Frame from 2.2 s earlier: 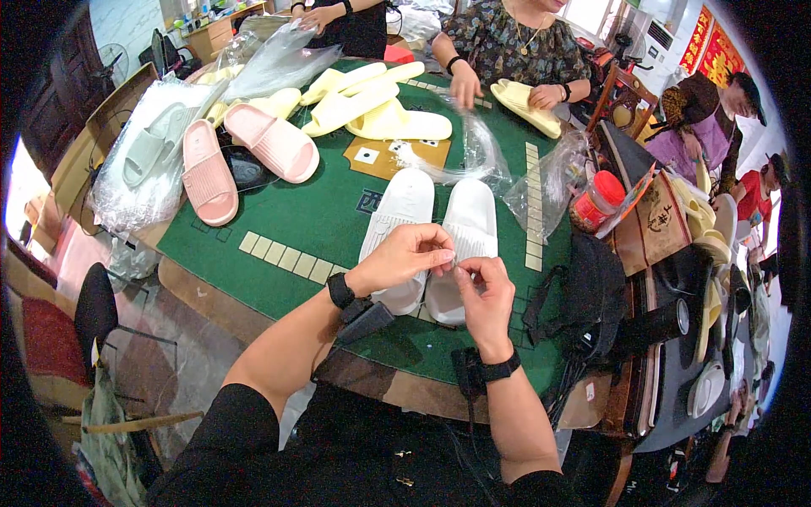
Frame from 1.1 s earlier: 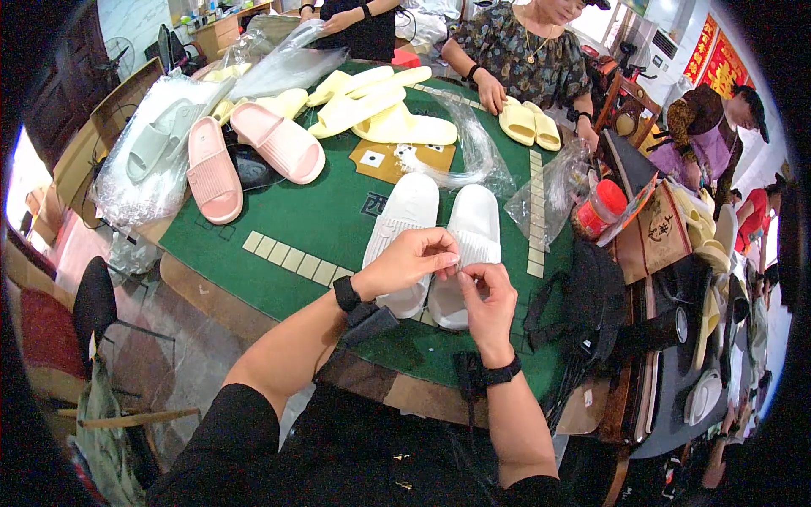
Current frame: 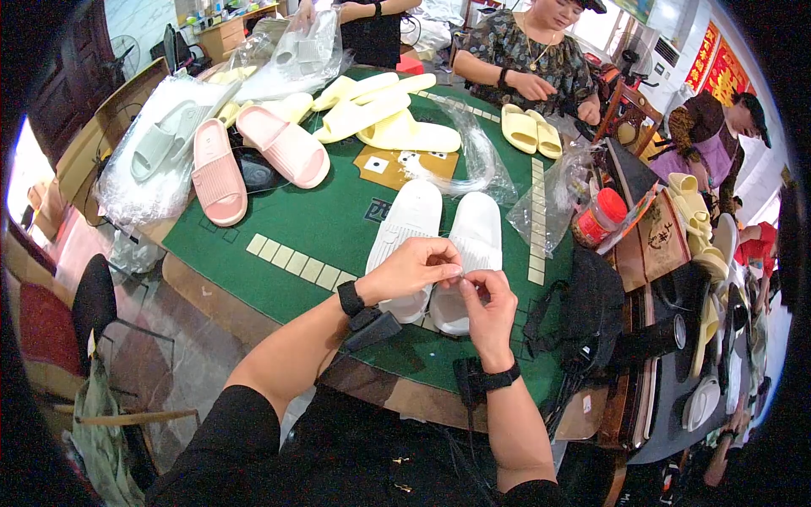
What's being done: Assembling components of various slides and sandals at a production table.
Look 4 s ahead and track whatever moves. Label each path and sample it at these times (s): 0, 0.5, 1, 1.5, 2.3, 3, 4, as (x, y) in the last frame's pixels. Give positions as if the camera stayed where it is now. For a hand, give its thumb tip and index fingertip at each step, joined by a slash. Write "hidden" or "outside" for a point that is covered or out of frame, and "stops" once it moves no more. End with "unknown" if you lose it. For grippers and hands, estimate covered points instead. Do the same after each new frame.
left hand: (459, 270)/(457, 273) (462, 271)/(460, 272) (466, 271)/(462, 271) (465, 266)/(463, 269) (462, 264)/(460, 267) (462, 263)/(460, 265) (455, 283)/(467, 234)
right hand: (464, 283)/(468, 279) (470, 284)/(474, 281) (472, 282)/(476, 281) (471, 281)/(475, 281) (470, 281)/(474, 281) (470, 283)/(475, 280) (609, 268)/(597, 271)

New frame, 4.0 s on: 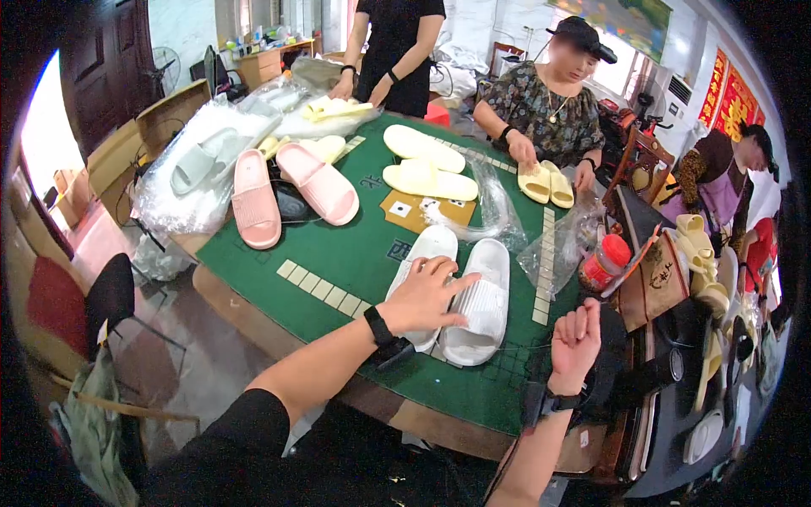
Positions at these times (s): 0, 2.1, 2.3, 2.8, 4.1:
white ribbed slide: hidden (713, 434) (713, 434) (715, 424) (386, 284)
white ribbed slide: hidden (704, 446) (704, 446) (711, 439) (507, 347)
left hand: (464, 320)/(477, 276) (377, 382)/(394, 363) (375, 376)/(388, 362) (381, 374)/(390, 360) (386, 320)/(374, 277)
right hand: (607, 307)/(596, 310) (708, 398)/(703, 388) (744, 414)/(738, 416) (729, 432)/(724, 433) (506, 343)/(519, 341)

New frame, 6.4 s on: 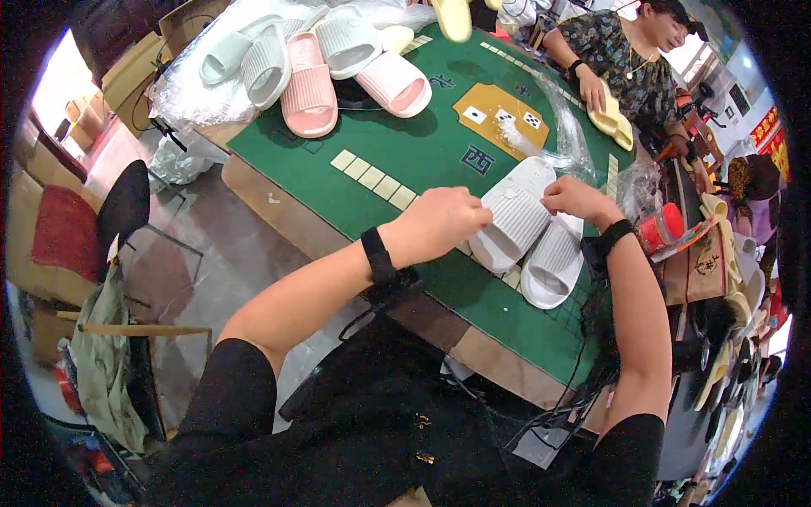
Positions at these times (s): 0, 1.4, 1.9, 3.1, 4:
thin clear plastic tie: (539, 202) (542, 229) (540, 228) (571, 203) (561, 248)
left hand: (473, 230)/(480, 223) (503, 291)/(499, 285) (500, 295)/(497, 288) (532, 306)/(537, 287) (544, 299)/(548, 291)
right hand: (547, 204)/(558, 212) (542, 209)/(552, 217) (541, 209)/(550, 213) (583, 196)/(580, 199) (556, 243)/(550, 238)

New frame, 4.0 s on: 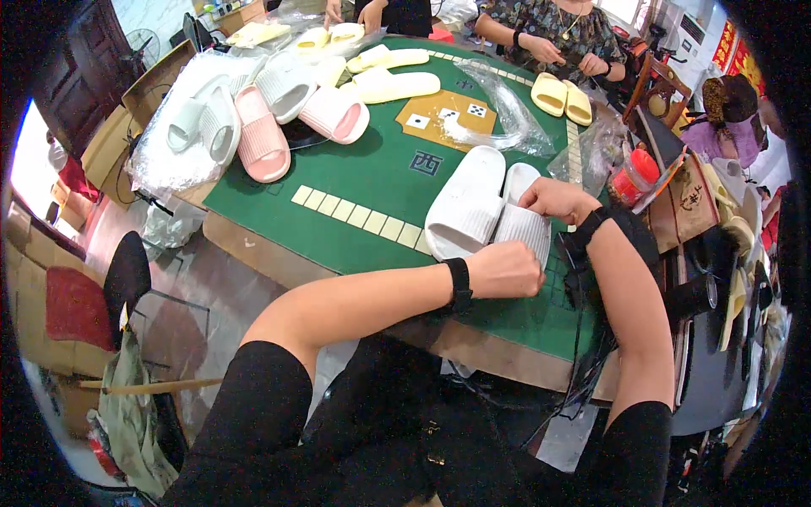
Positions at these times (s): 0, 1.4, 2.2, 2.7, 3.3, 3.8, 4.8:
thin clear plastic tie: (530, 226) (510, 204) (495, 206) stops
left hand: (523, 280)/(525, 271) (490, 188)/(495, 180) (487, 200)/(487, 200) stops
right hand: (524, 222)/(518, 219) (514, 205)/(515, 208) (501, 213)/(502, 210) stops

